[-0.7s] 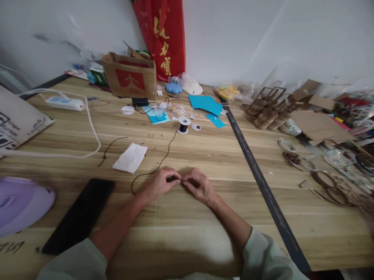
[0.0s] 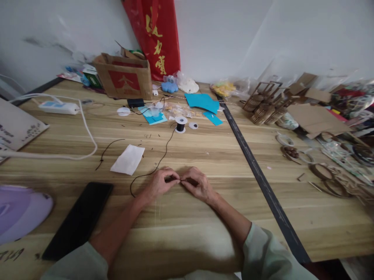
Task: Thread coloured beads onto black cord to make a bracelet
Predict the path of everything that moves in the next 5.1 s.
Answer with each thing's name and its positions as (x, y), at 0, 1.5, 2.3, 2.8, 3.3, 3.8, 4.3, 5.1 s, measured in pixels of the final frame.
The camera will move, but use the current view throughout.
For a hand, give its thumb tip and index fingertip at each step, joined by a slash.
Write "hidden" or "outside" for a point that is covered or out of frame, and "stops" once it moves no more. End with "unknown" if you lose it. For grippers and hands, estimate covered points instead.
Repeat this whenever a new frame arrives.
right hand: (182, 182)/(181, 182) (184, 181)/(181, 181) (185, 178)/(184, 179) (191, 173)/(192, 174) (191, 183)/(191, 185) (191, 184)/(190, 186) (188, 181)/(188, 181) (184, 180)/(184, 181)

